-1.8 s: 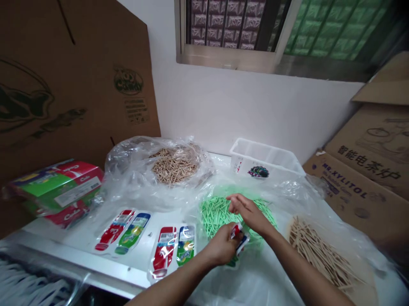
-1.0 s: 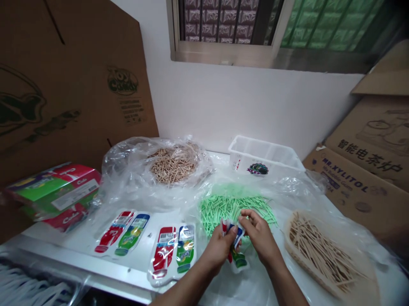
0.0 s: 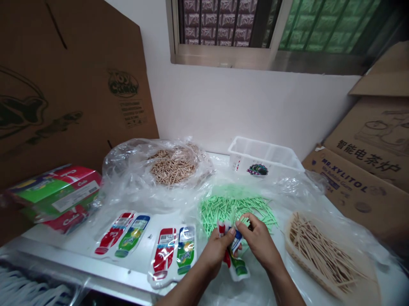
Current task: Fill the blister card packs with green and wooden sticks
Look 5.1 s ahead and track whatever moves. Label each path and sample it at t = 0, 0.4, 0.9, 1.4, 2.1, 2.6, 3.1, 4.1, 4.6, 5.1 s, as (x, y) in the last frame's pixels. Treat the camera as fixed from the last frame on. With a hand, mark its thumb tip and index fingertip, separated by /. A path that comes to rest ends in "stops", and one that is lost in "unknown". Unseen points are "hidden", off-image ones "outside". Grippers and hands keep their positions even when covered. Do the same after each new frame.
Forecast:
red and green twin-bottle pack: (233, 251) (234, 253) (235, 254) (234, 250) (220, 224) (244, 234) (254, 231) (337, 215) (301, 201) (265, 222)
small bunch of wooden sticks: hidden hidden hidden hidden hidden hidden hidden hidden (324, 230) (291, 225)
left hand: (237, 228)/(240, 237) (237, 230)/(240, 241) (240, 232)/(243, 245) (239, 231)/(239, 243) (226, 222)/(226, 223) (239, 228)/(239, 240) (252, 226)/(250, 235) (330, 211)/(336, 220) (299, 199)/(301, 204) (262, 220)/(261, 225)
right hand: (237, 222)/(240, 225) (238, 220)/(238, 223) (240, 220)/(240, 219) (243, 222)/(240, 219) (258, 208)/(256, 203) (280, 231)/(275, 230) (321, 254)/(322, 256) (323, 242)/(312, 235) (326, 224)/(309, 222) (292, 237)/(291, 244)

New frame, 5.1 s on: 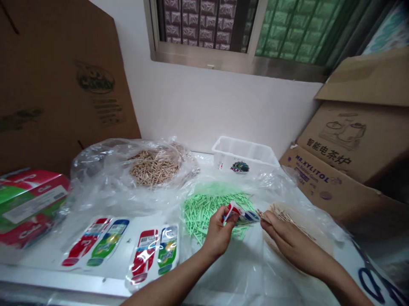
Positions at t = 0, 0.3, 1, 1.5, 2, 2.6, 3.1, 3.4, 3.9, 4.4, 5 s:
red and green twin-bottle pack: (240, 216) (228, 226) (233, 249) (228, 266) (230, 271) (229, 272) (230, 274) (230, 276) (232, 279) (232, 280) (227, 267)
small bunch of wooden sticks: (262, 216) (239, 223) (230, 222) (223, 222) (225, 224) (224, 226) (223, 228) (223, 228) (224, 235) (225, 234) (225, 232)
left hand: (237, 214)/(238, 218) (229, 224)/(231, 225) (232, 241)/(232, 243) (225, 233)/(232, 236) (227, 235)/(233, 238) (226, 237)/(233, 240) (225, 241)/(232, 245) (224, 242)/(232, 250) (225, 247)/(236, 256) (225, 246)/(236, 253) (218, 246)/(223, 252)
right hand: (262, 226)/(262, 233) (246, 233)/(248, 239) (239, 235)/(228, 226) (227, 223)/(228, 233) (229, 224)/(228, 230) (227, 223)/(225, 227) (227, 226)/(224, 227) (229, 231)/(228, 233) (228, 231)/(226, 236) (226, 234)/(224, 239) (228, 241)/(226, 223)

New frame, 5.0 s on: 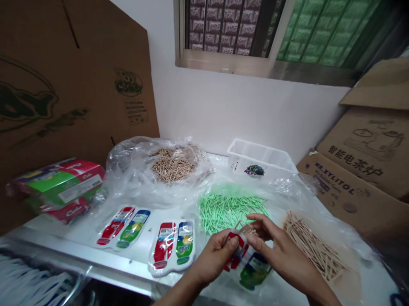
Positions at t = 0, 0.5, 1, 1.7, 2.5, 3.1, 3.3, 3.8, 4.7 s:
red and green twin-bottle pack: (248, 262) (223, 237) (145, 228) (130, 232) stops
red and green twin-bottle pack: (174, 244) (174, 244) (174, 244) (174, 244) (171, 244) (201, 242) (217, 253) (249, 291) (223, 199)
left hand: (239, 240)/(243, 248) (217, 255)/(213, 212) (137, 225)/(136, 222) (148, 232)/(142, 227) (153, 238)/(150, 249) (207, 226)/(207, 230) (226, 242)/(221, 245) (256, 288)/(255, 282) (223, 194)/(226, 197)
right hand: (250, 237)/(247, 220) (242, 241)/(233, 235) (162, 217)/(165, 227) (174, 215)/(175, 219) (184, 238)/(189, 219) (232, 225)/(228, 234) (262, 224)/(255, 220) (252, 217)/(247, 214) (246, 209)/(245, 211)

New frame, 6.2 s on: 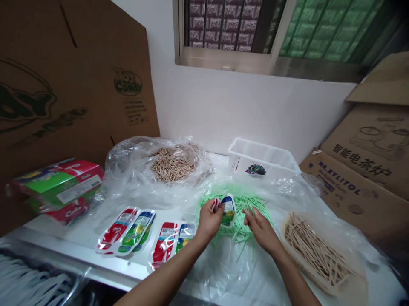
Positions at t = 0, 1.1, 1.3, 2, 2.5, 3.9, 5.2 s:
red and green twin-bottle pack: (223, 209) (225, 226) (226, 225) (228, 231) (232, 238) (236, 260) (240, 266)
small bunch of green sticks: (249, 213) (244, 220) (243, 221) (241, 230) hidden (236, 230) (240, 233)
left hand: (224, 205)/(223, 210) (233, 222)/(228, 222) (230, 224)/(227, 228) (230, 231)/(229, 234) (225, 243)/(234, 239) (242, 240)/(238, 249) (245, 246)/(246, 255)
right hand: (246, 212)/(246, 222) (247, 225)/(247, 227) (245, 229)/(247, 234) (243, 236)/(251, 245) (250, 242)/(239, 228) (240, 225)/(241, 230) (245, 232)/(245, 238)

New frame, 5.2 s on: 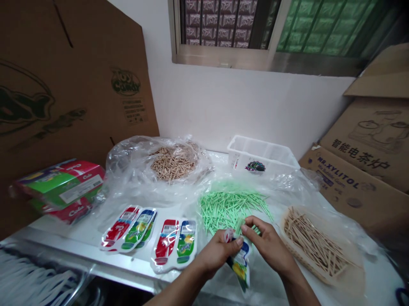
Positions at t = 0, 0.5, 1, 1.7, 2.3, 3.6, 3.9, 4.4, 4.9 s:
red and green twin-bottle pack: (239, 258) (239, 258) (239, 247) (245, 229) (252, 230) (306, 196) (304, 197) (296, 197) (291, 196)
small bunch of wooden sticks: hidden hidden hidden hidden hidden (329, 226) (324, 221) (314, 216) (326, 210)
left hand: (244, 239)/(245, 249) (245, 240)/(243, 252) (249, 249)/(247, 252) (249, 227)/(250, 229) (254, 218)/(253, 226) (304, 199)/(311, 193) (303, 200)/(308, 197) (295, 193)/(297, 198) (295, 191)/(297, 199)
right hand: (244, 226)/(244, 232) (243, 225)/(242, 226) (244, 234)/(237, 219) (324, 244)/(327, 244) (320, 234)/(318, 235) (336, 217)/(332, 219) (342, 211)/(338, 214) (315, 211)/(307, 209) (324, 210)/(320, 213)

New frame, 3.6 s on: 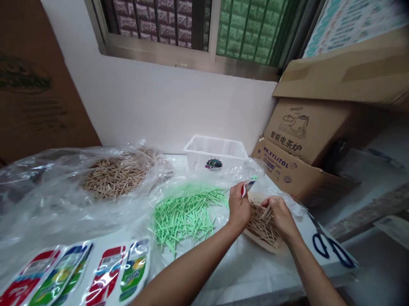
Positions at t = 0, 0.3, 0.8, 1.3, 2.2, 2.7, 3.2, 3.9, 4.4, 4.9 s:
red and green twin-bottle pack: (247, 188) (246, 189) (239, 190) (235, 191) (206, 229) (195, 240) (192, 286) (181, 287) (184, 291) (186, 292)
small bunch of wooden sticks: (267, 209) (262, 206) (253, 205) (262, 197) (210, 224) hidden hidden (187, 230) (190, 233) (190, 235)
left hand: (245, 191)/(251, 184) (245, 192)/(250, 188) (237, 187)/(240, 192) (236, 186)/(240, 192) (207, 230)/(211, 232) (200, 248)/(209, 235) (199, 243)/(203, 250) (190, 243)/(198, 249) (193, 248)/(199, 257) (195, 250)/(203, 256)
right hand: (270, 200)/(268, 202) (272, 194)/(271, 197) (252, 200)/(248, 200) (260, 197)/(259, 200) (217, 234)/(206, 224) (221, 236)/(201, 215) (191, 227)/(194, 230) (192, 236)/(191, 239) (193, 238)/(195, 243) (194, 238)/(191, 240)

